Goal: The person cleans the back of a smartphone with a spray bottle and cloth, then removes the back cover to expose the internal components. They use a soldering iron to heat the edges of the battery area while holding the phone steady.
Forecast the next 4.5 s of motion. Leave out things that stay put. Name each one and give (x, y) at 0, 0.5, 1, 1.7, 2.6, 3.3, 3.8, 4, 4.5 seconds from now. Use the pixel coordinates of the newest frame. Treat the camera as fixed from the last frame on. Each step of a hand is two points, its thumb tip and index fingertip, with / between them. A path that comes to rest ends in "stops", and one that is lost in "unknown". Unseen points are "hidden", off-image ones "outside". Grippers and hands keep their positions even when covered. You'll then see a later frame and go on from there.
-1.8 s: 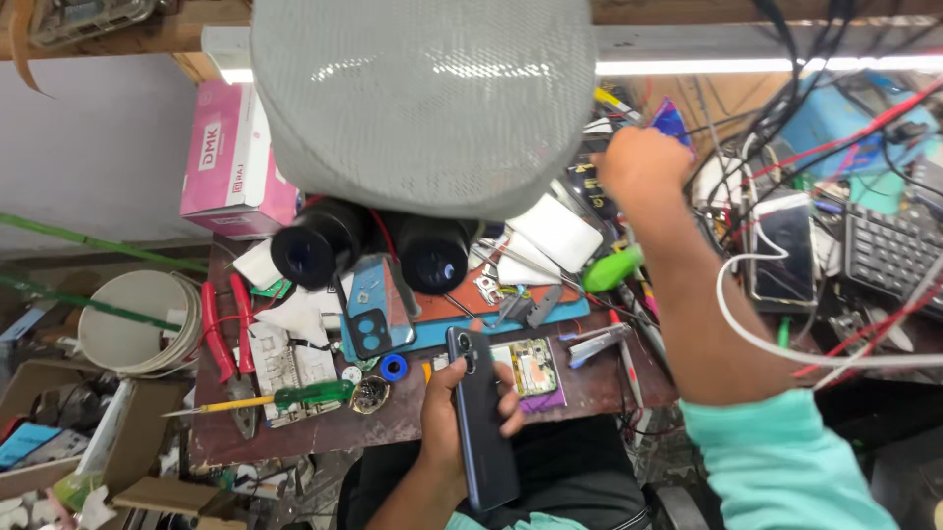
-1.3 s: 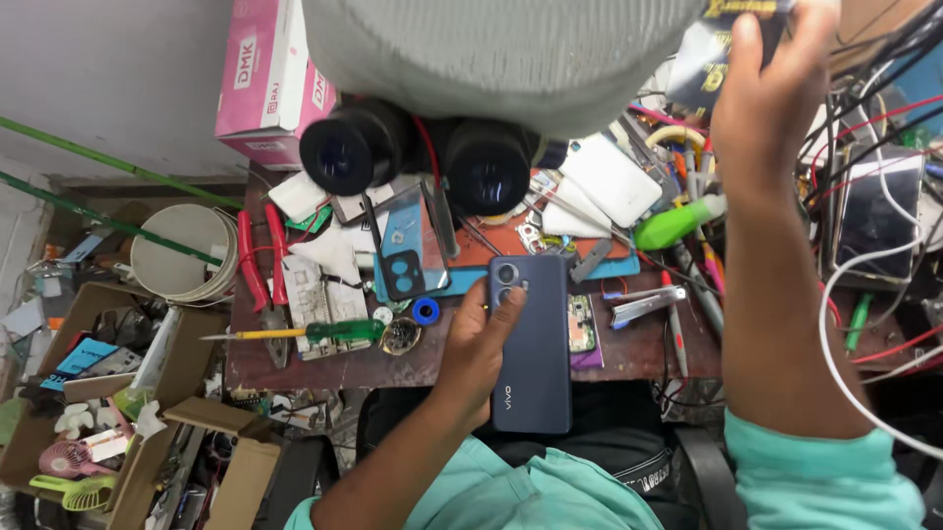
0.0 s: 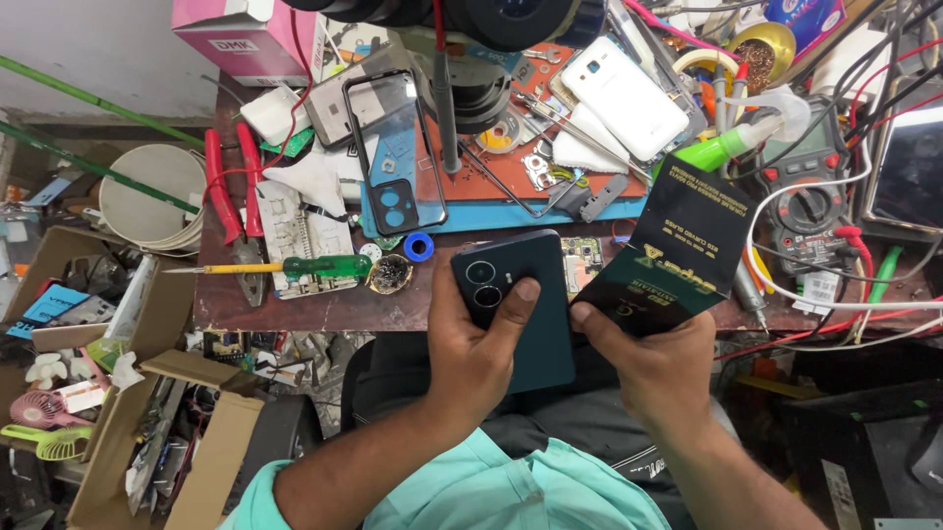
dark blue Vivo smartphone: (516, 312) (549, 375) (533, 405) (518, 435) (526, 453) (531, 458) (519, 351) (515, 342) (534, 349)
black Super X protector backing sheet with gold lettering: (672, 253) (695, 368) (710, 403) hidden hidden hidden (710, 404) (692, 297) (715, 282)
left hand: (527, 284)/(500, 257) (533, 393)/(534, 372) (543, 411)/(519, 430) (518, 489)/(501, 474) (519, 486)/(529, 484) (511, 506)/(508, 478) (548, 358)/(525, 335) (527, 318)/(525, 310) (562, 327)/(553, 318)
right hand: (579, 309)/(590, 299) (577, 346)/(584, 319) (605, 385)/(596, 369) (609, 493)/(618, 493) (612, 506)/(623, 506) (602, 493)/(616, 491) (578, 371)/(597, 358) (579, 357)/(594, 333) (590, 325)/(608, 309)

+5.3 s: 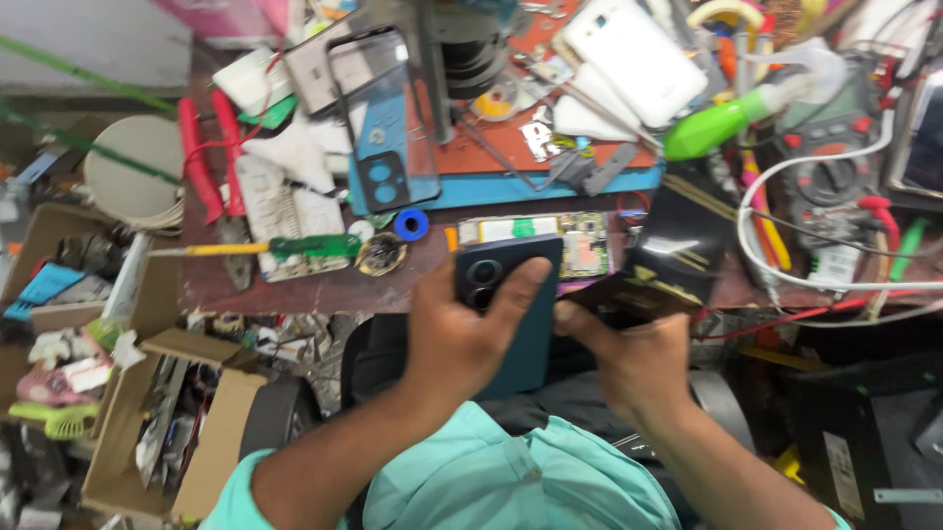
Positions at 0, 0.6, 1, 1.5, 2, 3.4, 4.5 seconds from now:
dark blue Vivo smartphone: (508, 317) (512, 309) (510, 312) (516, 316) (516, 318) (512, 305) (482, 294)
black Super X protector backing sheet with gold lettering: (670, 258) (680, 241) (682, 247) (673, 242) (666, 241) (643, 237) (660, 11)
left hand: (539, 275)/(531, 273) (501, 244)/(508, 246) (508, 265)/(513, 270) (533, 272)/(532, 270) (532, 270)/(535, 264) (532, 251)/(533, 249) (488, 233)/(486, 232)
right hand: (559, 306)/(580, 269) (584, 305)/(589, 293) (585, 310)/(589, 297) (575, 306)/(588, 278) (576, 308)/(587, 280) (566, 295)/(592, 245) (635, 35)/(630, 60)

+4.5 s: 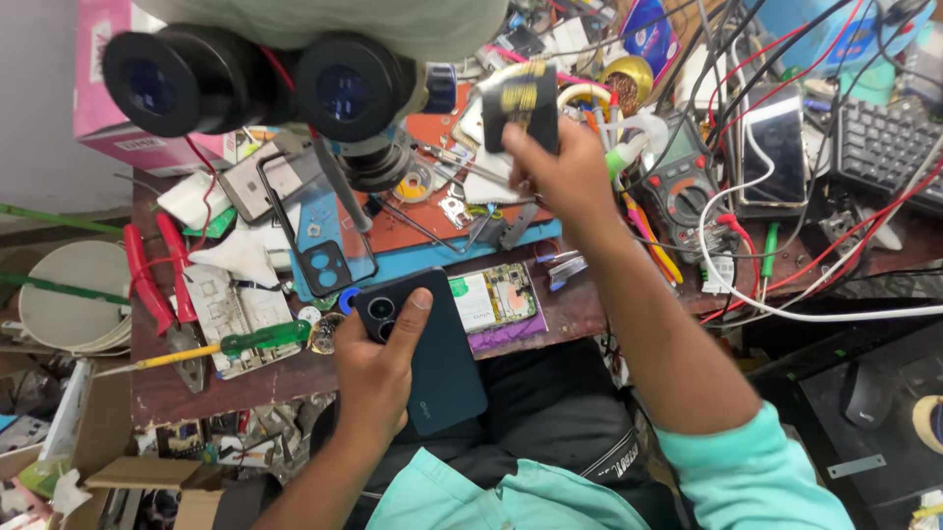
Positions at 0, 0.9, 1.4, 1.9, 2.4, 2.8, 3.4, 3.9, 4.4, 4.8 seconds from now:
dark blue Vivo smartphone: (424, 353) (434, 349) (437, 348) (437, 347) (438, 349) (427, 339) (424, 349) (429, 361) (417, 353) (399, 348)
black Super X protector backing sheet with gold lettering: (522, 107) (587, 122) hidden hidden hidden hidden hidden hidden hidden hidden
black G-Rhino 6D protector sheet: hidden hidden hidden hidden hidden (574, 171) (545, 231) (481, 339) (610, 200) (524, 238)
shiny blue-purple phone body: hidden (537, 79) (549, 89) (544, 83) (539, 96) (520, 118) stops
left hand: (420, 299)/(420, 298) (438, 295)/(440, 305) (439, 294)/(438, 296) (440, 293)/(440, 300) (444, 296)/(440, 298) (416, 280)/(425, 281) (425, 302)/(427, 291) (426, 302)/(440, 305) (390, 290)/(411, 285) (385, 309)/(394, 294)
right hand: (507, 127)/(511, 144) (555, 100)/(557, 79) (579, 110)/(550, 67) (599, 81)/(571, 60) (605, 127)/(582, 87) (580, 236)/(573, 218) (509, 318)/(507, 307) (521, 294)/(538, 239) (571, 265)/(590, 219) (497, 315)/(489, 294)

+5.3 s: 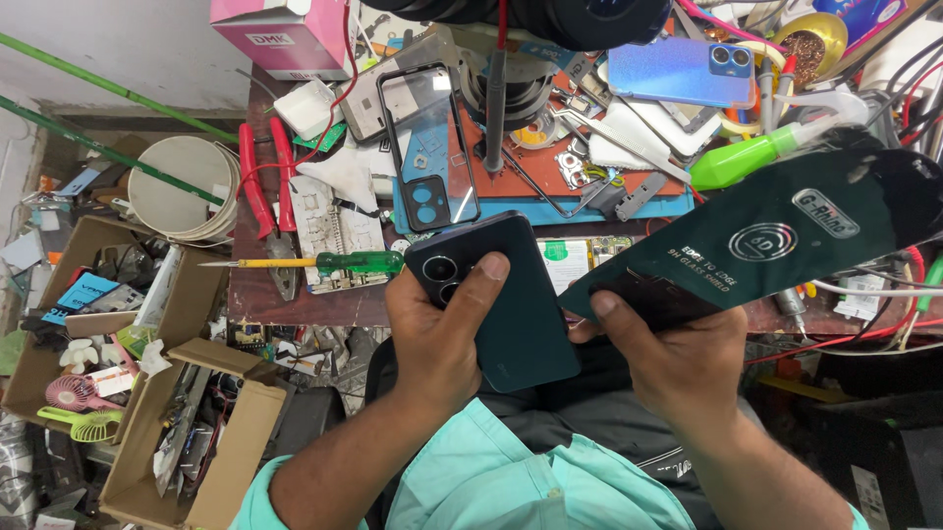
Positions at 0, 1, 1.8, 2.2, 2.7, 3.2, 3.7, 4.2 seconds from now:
dark blue Vivo smartphone: (498, 303) (507, 304) (508, 306) (513, 307) (518, 302) (517, 304) (516, 295) (534, 317)
black G-Rhino 6D protector sheet: (744, 238) (708, 255) (672, 225) (584, 196) stops
green spray bottle with white trigger: (748, 156) (748, 156) (748, 156) (748, 156) (780, 164) (748, 297) (664, 507) (688, 434)
left hand: (494, 264)/(496, 259) (549, 300)/(538, 273) (539, 277)/(525, 264) (510, 258)/(506, 246) (504, 244)/(505, 240) (496, 246)/(498, 242) (491, 233)/(496, 230) (516, 260)/(510, 253)
right hand: (602, 295)/(603, 277) (572, 325)/(584, 300) (574, 330)/(584, 274) (777, 125)/(862, 76) (807, 147)/(858, 102) (811, 200)/(785, 143) (681, 450)/(634, 386) (691, 378)/(675, 296)

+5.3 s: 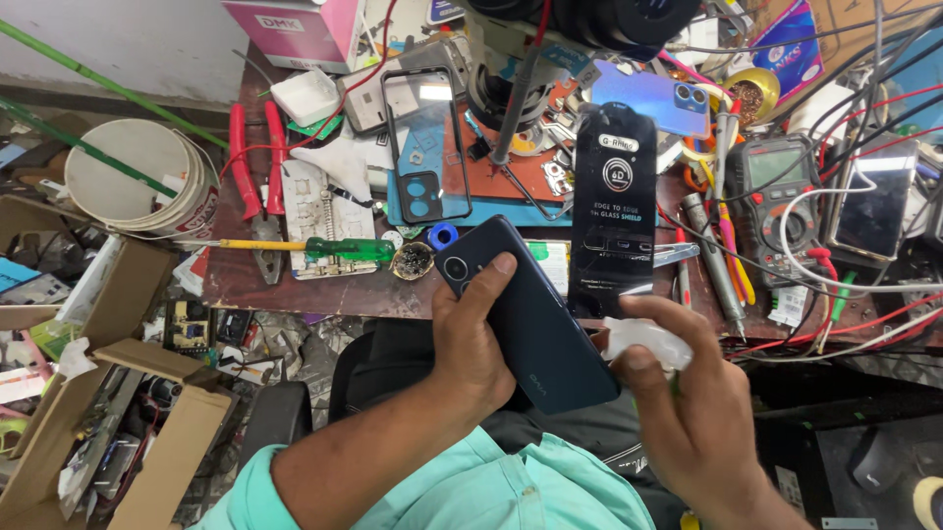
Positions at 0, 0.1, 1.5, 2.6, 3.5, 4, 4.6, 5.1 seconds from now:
dark blue Vivo smartphone: (528, 315) (524, 316) (506, 287) (563, 330) (548, 345) (569, 363) (571, 365) (546, 348)
black G-Rhino 6D protector sheet: (613, 211) (613, 211) (616, 182) (750, 299) (731, 298) (764, 331) (751, 318) (671, 316)
green spray bottle with white trigger: (663, 375) (670, 380) (738, 286) stops
left hand: (505, 259)/(506, 258) (500, 261)/(495, 255) (518, 238)/(513, 227) (578, 277)/(570, 266) (568, 302)/(559, 296) (587, 317)/(561, 279) (595, 325)/(573, 284) (543, 283)/(524, 248)
right hand: (635, 347)/(644, 300) (679, 348)/(676, 304) (570, 279)/(569, 258) (611, 327)/(620, 312) (588, 310)/(596, 310) (597, 320)/(606, 322) (594, 310)/(601, 312) (772, 285)/(789, 299)

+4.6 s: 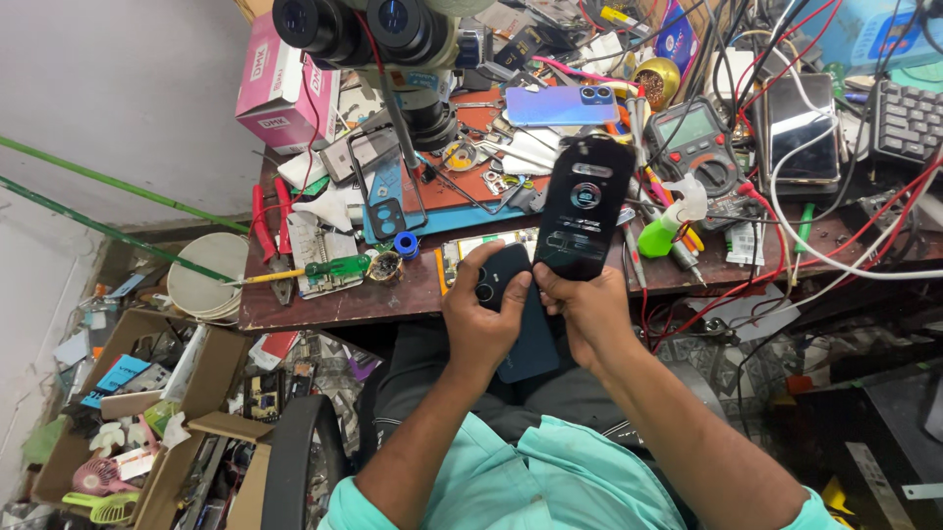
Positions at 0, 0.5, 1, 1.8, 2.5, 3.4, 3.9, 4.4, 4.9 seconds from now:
dark blue Vivo smartphone: (514, 314) (494, 304) (495, 315) (511, 327) (515, 330) (502, 317) (502, 321) (504, 330) (514, 338)
black G-Rhino 6D protector sheet: (584, 209) (511, 216) (511, 216) (511, 216) (511, 216) (511, 216) (511, 216) (565, 229) (592, 240)
green spray bottle with white trigger: (666, 227) (666, 227) (664, 228) (565, 339) (563, 314) (659, 228) stops
left hand: (527, 275)/(499, 244) (473, 247)/(459, 227) (482, 257)/(479, 233) (475, 272)/(472, 251) (479, 279)/(474, 257) (463, 264)/(457, 243) (470, 268)/(465, 246) (498, 271)/(493, 252) (509, 285)/(500, 263)
right hand: (533, 269)/(541, 270) (678, 211)/(707, 223) (651, 184)/(662, 167) (572, 280)/(546, 317) (553, 283)/(560, 317) (657, 177)/(699, 139) (640, 261)/(672, 230) (536, 292)/(547, 277) (535, 286)/(544, 282)

